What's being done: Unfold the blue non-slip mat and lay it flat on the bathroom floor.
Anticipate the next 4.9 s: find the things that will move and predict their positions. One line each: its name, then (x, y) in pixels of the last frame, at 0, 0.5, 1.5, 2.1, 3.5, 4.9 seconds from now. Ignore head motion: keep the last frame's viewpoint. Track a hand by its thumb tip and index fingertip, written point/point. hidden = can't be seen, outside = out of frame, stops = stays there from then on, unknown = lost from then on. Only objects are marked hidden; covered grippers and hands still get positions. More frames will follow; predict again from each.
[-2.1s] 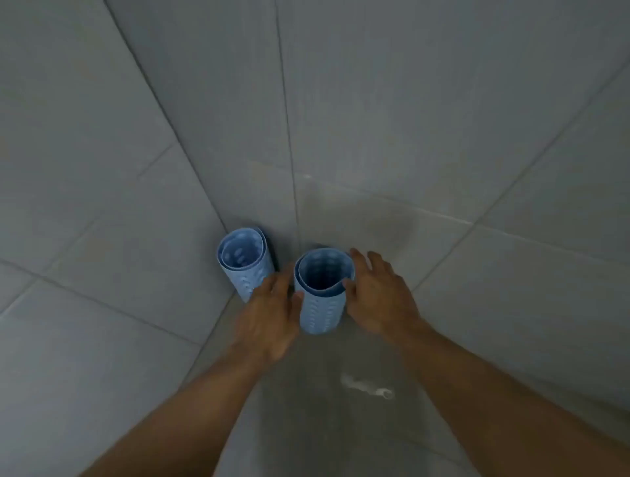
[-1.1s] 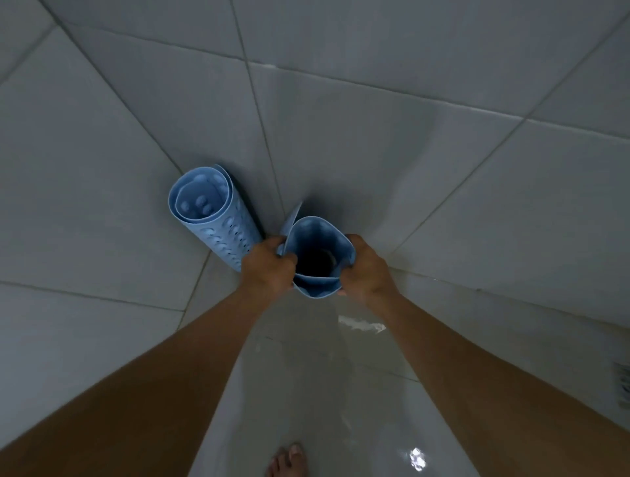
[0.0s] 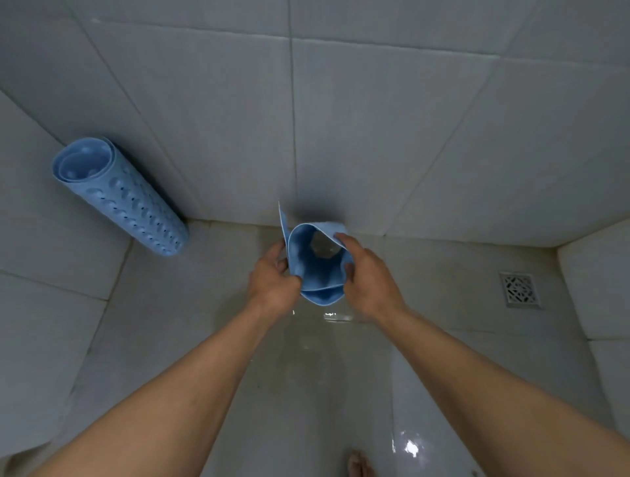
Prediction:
blue non-slip bath mat: (318, 262) (325, 308) (321, 333) (320, 338) (329, 348) (325, 351)
left hand: (298, 287)/(306, 248) (316, 337)/(308, 304) (286, 355)/(270, 345) (286, 364)/(285, 338) (299, 369)/(295, 347) (307, 377)/(290, 350)
right hand: (347, 270)/(338, 232) (350, 326)/(343, 294) (331, 360)/(353, 329) (333, 376)/(345, 342) (347, 380)/(343, 352) (335, 380)/(343, 351)

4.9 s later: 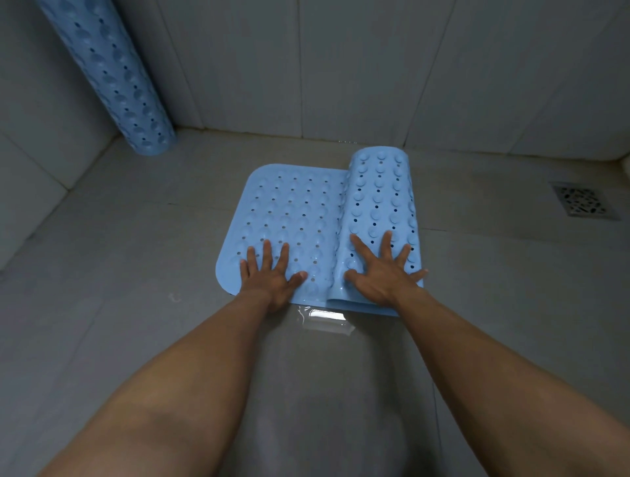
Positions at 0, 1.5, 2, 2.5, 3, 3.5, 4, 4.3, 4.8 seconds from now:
blue non-slip bath mat: (330, 231) (337, 234) (348, 236) (368, 238) (382, 237) stops
left hand: (304, 272)/(284, 243) (356, 258)/(347, 235) (399, 261)/(385, 238) (455, 269)/(435, 239) (476, 275)/(460, 247) (465, 268)/(440, 237) (426, 256)/(413, 231) (374, 247)/(362, 227) (302, 199)/(293, 181)
right hand: (343, 268)/(354, 235) (422, 282)/(424, 254) (459, 286)/(455, 254) (501, 290)/(520, 241) (514, 285)/(520, 265) (489, 286)/(500, 259) (484, 279)/(500, 259) (438, 255)/(450, 233) (336, 201)/(344, 183)

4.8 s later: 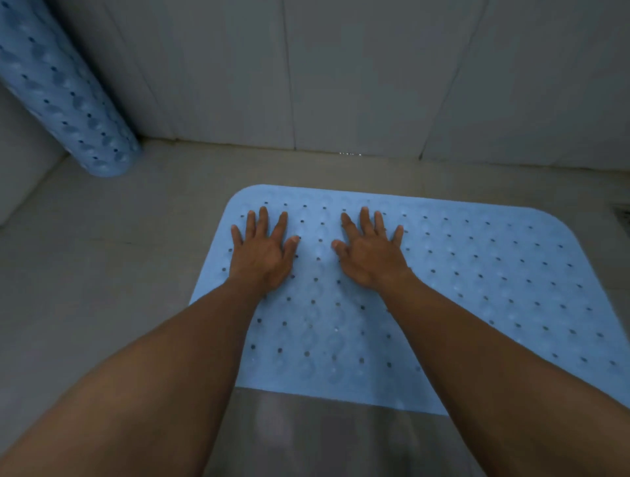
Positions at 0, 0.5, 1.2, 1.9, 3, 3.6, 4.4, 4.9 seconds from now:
left hand: (293, 235)/(281, 211) (293, 230)/(283, 201) (293, 228)/(283, 202) (440, 241)/(428, 212) (411, 248)/(397, 217) (288, 295)/(280, 262) (288, 292)/(276, 259) (461, 310)/(443, 271)
right hand: (337, 239)/(346, 212) (319, 226)/(325, 203) (335, 228)/(340, 200) (474, 234)/(483, 212) (459, 248)/(482, 220) (328, 299)/(343, 265) (329, 300)/(343, 265) (507, 314)/(512, 280)

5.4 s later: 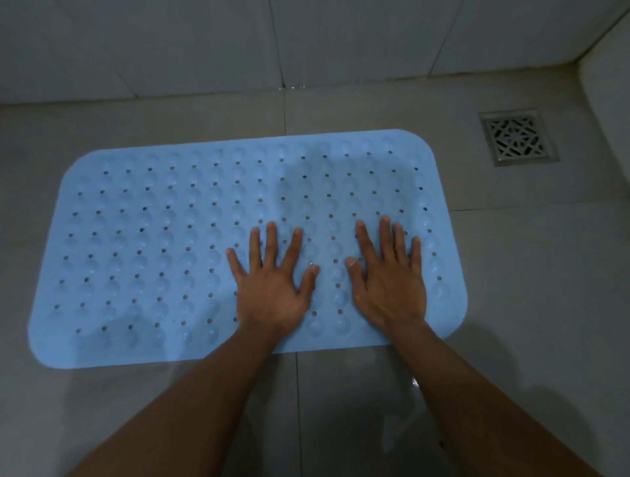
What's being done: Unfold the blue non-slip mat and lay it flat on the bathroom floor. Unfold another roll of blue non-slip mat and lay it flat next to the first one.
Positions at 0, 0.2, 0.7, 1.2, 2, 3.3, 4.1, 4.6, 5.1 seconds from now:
left hand: (312, 266)/(294, 229) (310, 265)/(294, 229) (303, 264)/(288, 225) (155, 250)/(142, 207) outside unknown
right hand: (354, 259)/(369, 223) (354, 258)/(365, 222) (351, 260)/(362, 222) (237, 244)/(248, 188) outside outside unknown

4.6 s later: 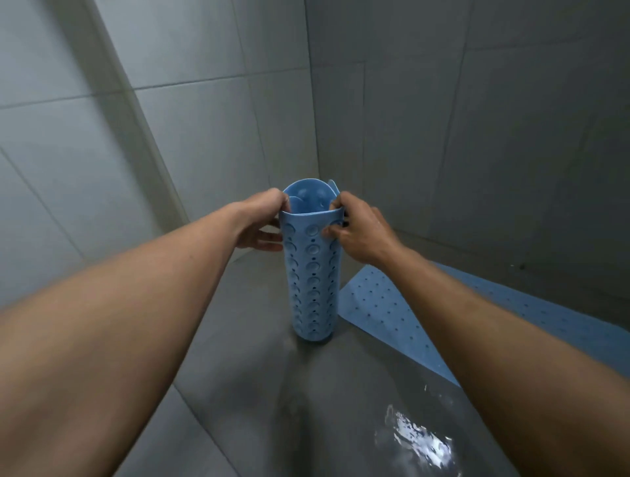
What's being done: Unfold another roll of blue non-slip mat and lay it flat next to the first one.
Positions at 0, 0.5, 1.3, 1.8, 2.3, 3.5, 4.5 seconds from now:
blue non-slip bath mat: (313, 262) (321, 320) (347, 323) (323, 315) (325, 367) (376, 422) (402, 451)
left hand: (287, 216)/(296, 214) (299, 243)/(312, 250) (314, 338)/(336, 302) (294, 319)/(312, 290) (334, 342)/(338, 327) (363, 381)/(360, 386) (347, 433)/(344, 420)
right hand: (326, 228)/(329, 216) (329, 282)/(343, 264) (368, 294)/(406, 267) (311, 286)/(364, 262) (356, 321)/(374, 332) (412, 379)/(439, 386) (399, 412)/(467, 422)

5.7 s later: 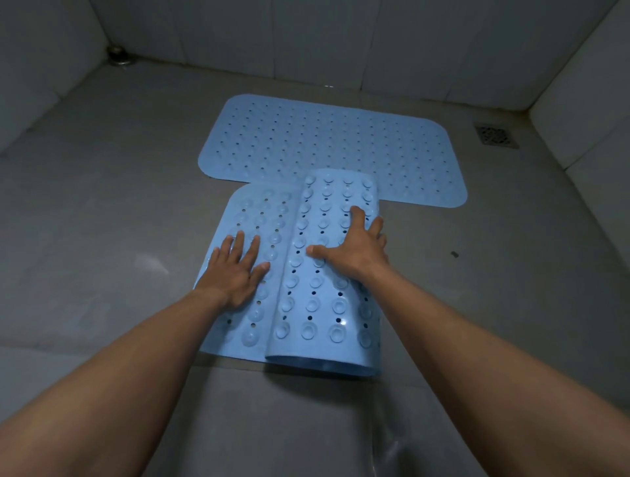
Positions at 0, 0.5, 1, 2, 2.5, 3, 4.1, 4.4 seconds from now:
blue non-slip bath mat: (300, 273) (304, 273) (305, 271) (281, 278) (269, 277) (279, 279) (298, 275) (312, 278)
left hand: (265, 263)/(256, 236) (244, 256)/(234, 231) (274, 255)/(250, 227) (244, 251)/(228, 226) (239, 250)/(222, 226) (238, 253)/(221, 231) (374, 286)/(365, 259) (401, 295)/(379, 259)
right hand: (306, 247)/(353, 206) (348, 233)/(374, 213) (344, 231)/(386, 199) (341, 258)/(371, 216) (304, 279)/(340, 231) (331, 284)/(364, 235) (423, 282)/(418, 247) (440, 282)/(452, 256)

